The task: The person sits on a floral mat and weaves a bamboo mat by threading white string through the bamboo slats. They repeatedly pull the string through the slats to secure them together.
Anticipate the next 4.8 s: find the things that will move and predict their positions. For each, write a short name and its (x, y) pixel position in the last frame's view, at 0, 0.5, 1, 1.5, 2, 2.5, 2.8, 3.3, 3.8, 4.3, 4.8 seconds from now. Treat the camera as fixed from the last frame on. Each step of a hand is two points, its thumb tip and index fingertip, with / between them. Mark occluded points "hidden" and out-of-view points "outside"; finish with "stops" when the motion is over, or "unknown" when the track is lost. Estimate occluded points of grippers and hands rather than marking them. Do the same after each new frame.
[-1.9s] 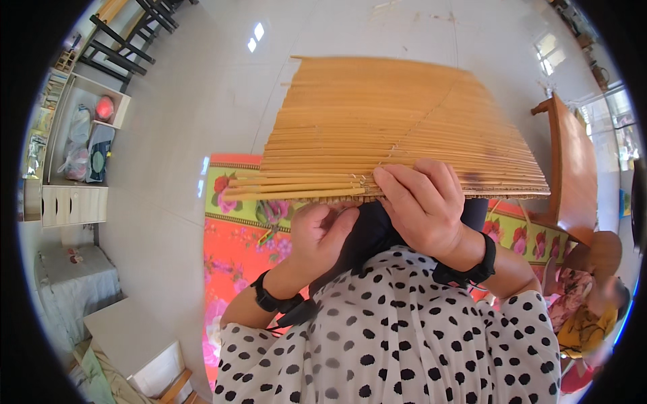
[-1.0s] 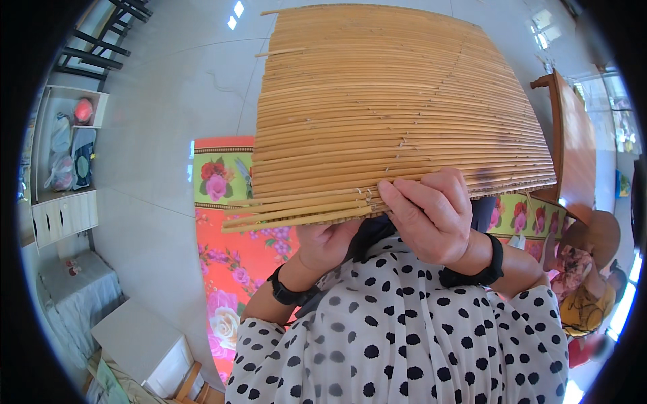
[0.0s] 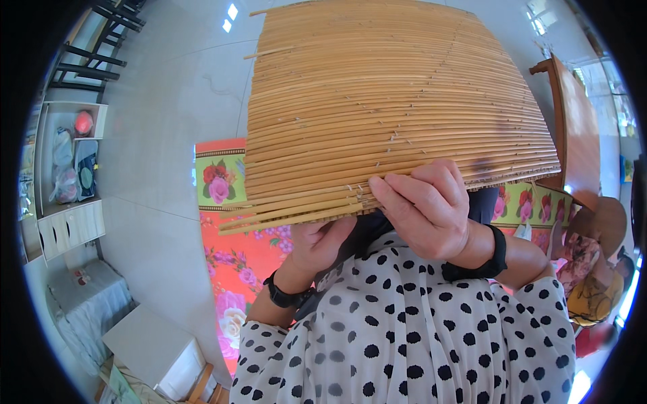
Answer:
bamboo slat mat: (391, 105) (392, 105) (391, 105) (393, 103) (406, 105) (421, 116) (419, 111) (412, 105) (423, 115) (418, 119) (416, 112)
left hand: (349, 218)/(351, 198) (352, 207)/(346, 184) (344, 219)/(349, 208) (352, 210)/(354, 193) (285, 274)/(280, 241) (397, 206)/(392, 199) (402, 204)/(399, 198) (432, 171)/(431, 168) (414, 215)/(412, 208) (410, 213)/(408, 209) (447, 180)/(439, 185)
right hand: (397, 214)/(381, 181) (396, 215)/(380, 181) (397, 213)/(382, 181) (393, 212)/(377, 185) (404, 214)/(389, 196) (432, 214)/(436, 204) (421, 186)/(409, 189) (412, 193)/(403, 187) (422, 206)/(411, 194) (411, 218)/(398, 199) (409, 213)/(400, 199)

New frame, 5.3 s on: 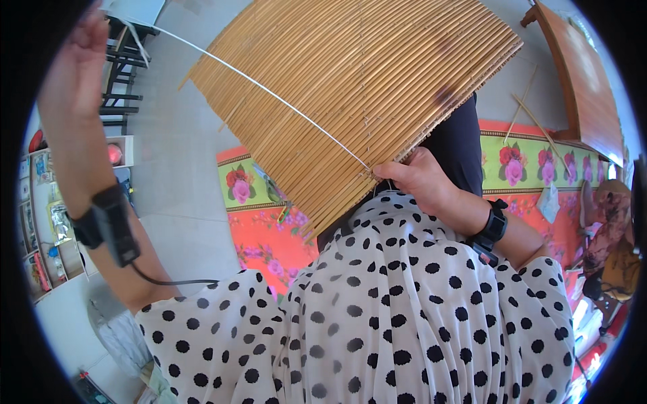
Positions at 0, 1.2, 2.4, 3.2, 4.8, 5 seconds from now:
white string: (268, 91) (267, 124) (339, 119) (339, 125) (324, 139) (323, 139)
metal sewing needle: (109, 14) (153, 72) hidden (365, 169) (369, 174) (369, 173)

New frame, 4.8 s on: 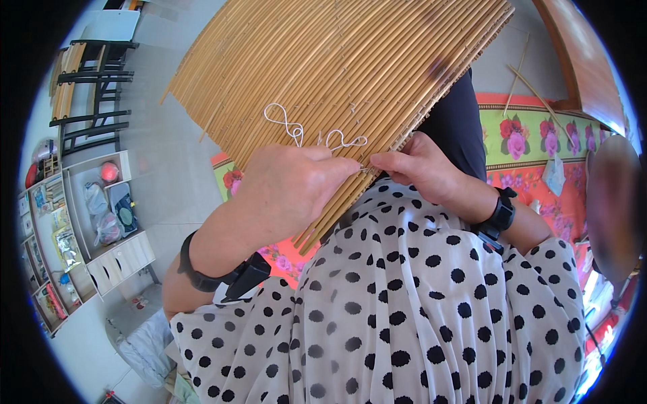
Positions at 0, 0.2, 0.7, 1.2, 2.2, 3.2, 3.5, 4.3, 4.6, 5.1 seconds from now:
white string: (308, 135) (308, 135) (310, 139) (309, 145) (309, 154) (306, 163) (304, 162) (303, 163) (299, 164) (297, 164)
left hand: (337, 181)/(351, 170) (329, 183)/(349, 168) (335, 193)/(338, 183) (333, 191)/(350, 171) (330, 199)/(347, 173) (327, 205)/(343, 182) (324, 204)/(342, 179) (337, 201)/(352, 179) (317, 210)/(335, 186) (330, 203)/(344, 177)

